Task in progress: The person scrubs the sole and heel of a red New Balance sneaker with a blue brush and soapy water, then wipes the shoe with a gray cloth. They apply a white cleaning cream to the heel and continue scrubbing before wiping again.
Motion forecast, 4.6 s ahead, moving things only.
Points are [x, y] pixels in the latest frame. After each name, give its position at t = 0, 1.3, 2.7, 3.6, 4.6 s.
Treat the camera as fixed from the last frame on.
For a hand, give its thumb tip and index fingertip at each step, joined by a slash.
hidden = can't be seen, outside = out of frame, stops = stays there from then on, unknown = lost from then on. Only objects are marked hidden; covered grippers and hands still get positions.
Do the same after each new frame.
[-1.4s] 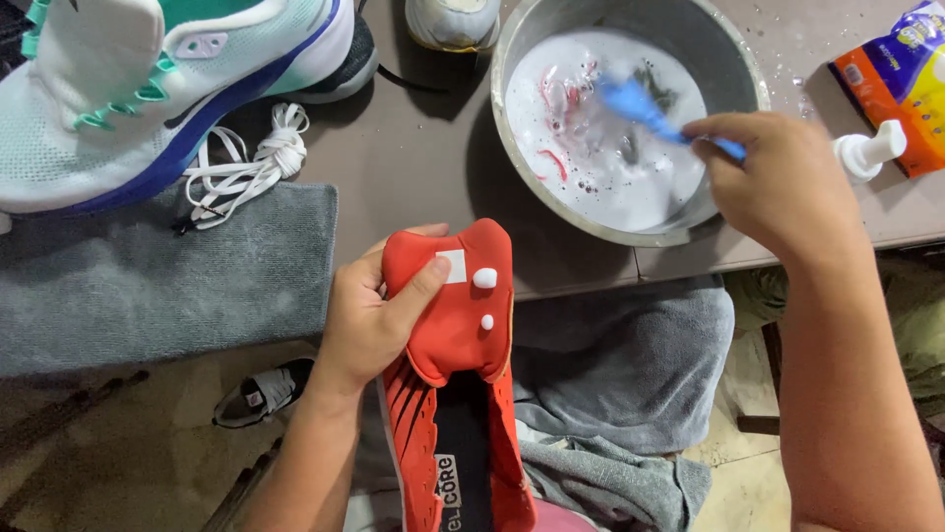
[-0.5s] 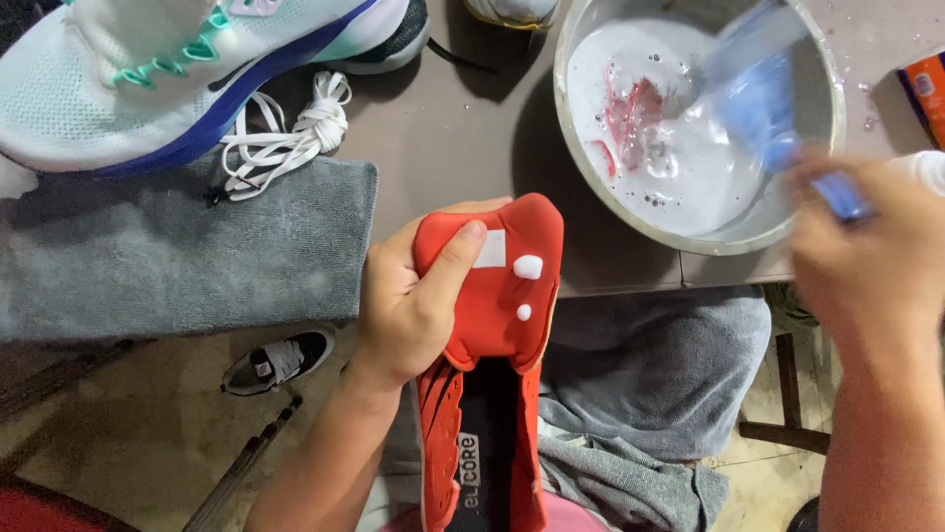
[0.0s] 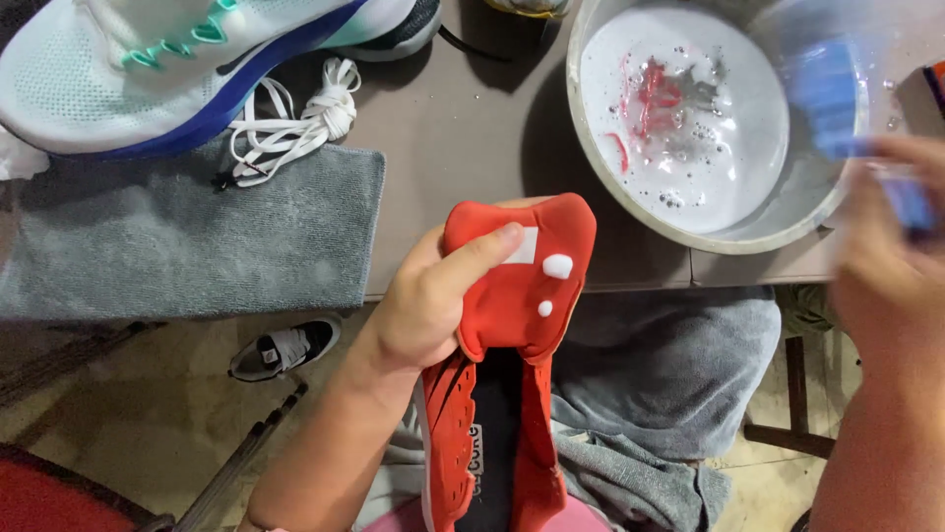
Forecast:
blue scrub brush: [856, 145] [700, 270] [741, 177] [717, 254] [753, 183]
left hand: [524, 234]/[573, 226] [532, 213]/[586, 220] [544, 220]/[593, 244] [537, 222]/[590, 219] [543, 223]/[592, 251]
right hand: [804, 177]/[806, 156] [653, 249]/[661, 284] [675, 183]/[680, 207] [642, 259]/[653, 273] [676, 191]/[677, 214]

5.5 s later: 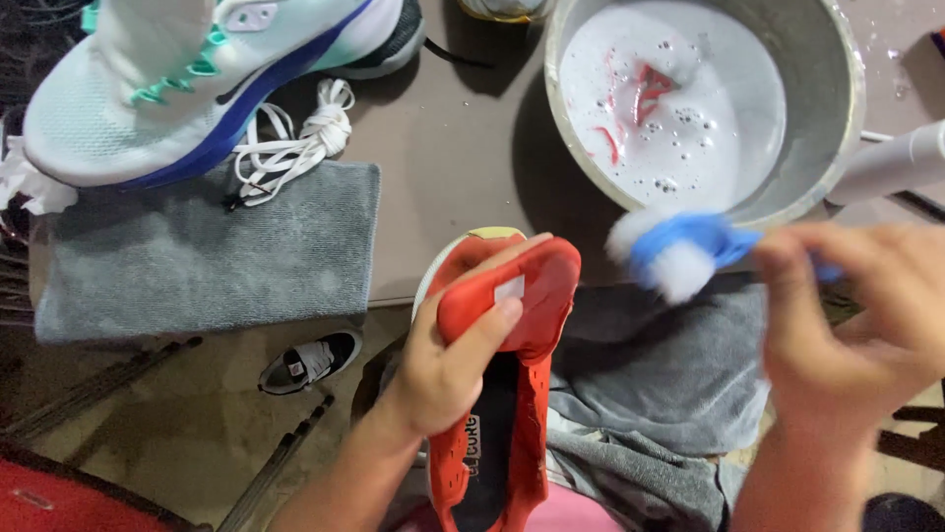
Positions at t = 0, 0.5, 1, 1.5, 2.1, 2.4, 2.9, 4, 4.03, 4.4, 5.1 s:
red New Balance sneaker: [490, 381] [496, 422] [517, 478] outside outside outside outside outside outside outside outside
blue scrub brush: [753, 248] [687, 317] [718, 358] [715, 403] [715, 480] [696, 494] [733, 482] [780, 416] [761, 427] [773, 456] [810, 418]
left hand: [511, 299]/[543, 245] [528, 399]/[536, 327] [544, 433]/[558, 374] [552, 474]/[576, 418] outside/[605, 467] [585, 524]/[607, 457] outside/[621, 475] [561, 449]/[594, 418] [561, 449]/[593, 420] [567, 436]/[606, 394] [581, 409]/[619, 380]
right hand: [759, 234]/[755, 251] [670, 317]/[669, 331] [691, 351]/[690, 369] [691, 393]/[691, 407] [679, 463]/[686, 467] [674, 472]/[682, 477] [693, 468]/[699, 473] [726, 416]/[740, 423] [726, 416]/[739, 421] [717, 431]/[715, 452] [745, 409]/[721, 421]

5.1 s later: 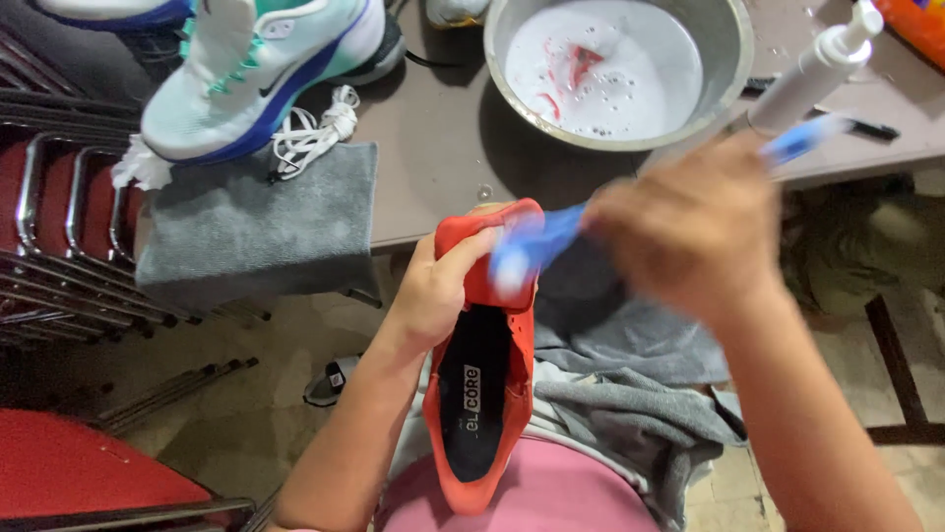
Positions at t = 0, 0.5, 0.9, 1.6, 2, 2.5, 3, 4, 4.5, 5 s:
red New Balance sneaker: [481, 355] [482, 355] [486, 357] [484, 368] [487, 359] [484, 359] [481, 362] [476, 328] [486, 330] [484, 333]
blue scrub brush: [650, 199] [656, 199] [627, 230] [603, 263] [627, 243] [629, 234] [643, 237] [661, 167] [620, 183] [625, 171]
left hand: [494, 230]/[526, 214] [493, 231]/[525, 209] [500, 275]/[510, 243] [508, 306]/[538, 252] [497, 289]/[522, 244] [498, 282]/[515, 240] [484, 248]/[507, 221] [470, 193]/[495, 175] [494, 190]/[523, 178] [490, 195]/[523, 179]
right hand: [604, 203]/[593, 221] [599, 200]/[603, 220] [604, 213]/[611, 229] [584, 249]/[587, 251] [606, 232]/[610, 232] [621, 217]/[619, 226] [586, 237]/[601, 247] [592, 181]/[595, 200] [573, 188]/[575, 199] [586, 166]/[589, 172]

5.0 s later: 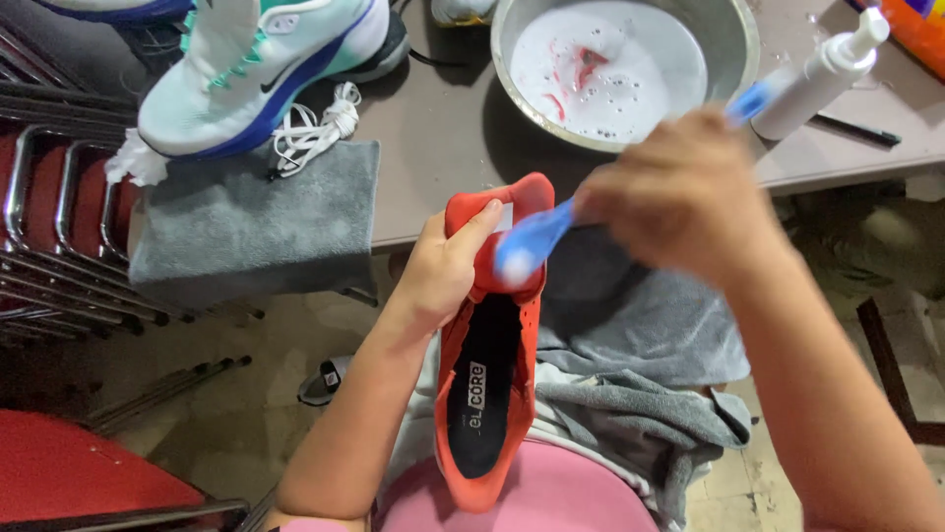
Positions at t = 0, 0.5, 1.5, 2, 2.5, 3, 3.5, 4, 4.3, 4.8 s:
red New Balance sneaker: [492, 340] [486, 338] [498, 355] [491, 357] [476, 348] [451, 342] [530, 397] [435, 358] [485, 297] [528, 298]
blue scrub brush: [635, 180] [731, 91] [679, 96] stops
gray wiping cloth: [664, 417] [664, 417] [638, 224] [657, 160] [653, 212] [633, 339] [649, 214] [640, 368] stops
left hand: [500, 202]/[532, 186] [480, 207]/[507, 194] [499, 238]/[519, 215] [492, 245]/[519, 234] [465, 220]/[479, 234] [396, 220]/[417, 221] [587, 305]/[601, 298] [376, 251]/[406, 223] [413, 241]/[437, 222] [417, 268]/[440, 222]
right hand: [595, 175]/[600, 181] [677, 97]/[698, 82] [604, 317]/[579, 301] [672, 170]/[616, 178] [621, 289]/[611, 265] [690, 368]/[692, 362] [638, 278]/[617, 275] [627, 394]/[650, 331] [534, 399]/[554, 332] [687, 349]/[662, 323]

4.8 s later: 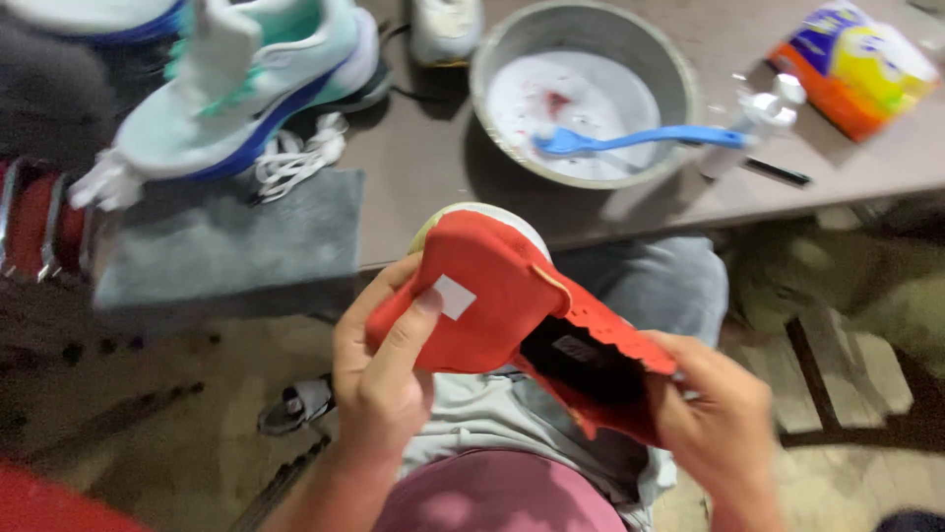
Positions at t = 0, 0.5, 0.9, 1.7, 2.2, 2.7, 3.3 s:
red New Balance sneaker: [520, 322] [390, 274] [339, 222] [396, 168] [411, 132] [403, 152] [389, 160]
left hand: [430, 299]/[446, 257] [322, 334]/[332, 307] [267, 302]/[295, 268] [363, 237]/[375, 229] [377, 197]/[394, 176] [394, 248]/[413, 237] [382, 275]/[425, 278]
right hand: [654, 364]/[632, 341] [483, 172]/[458, 168] [365, 110]/[338, 77] unknown

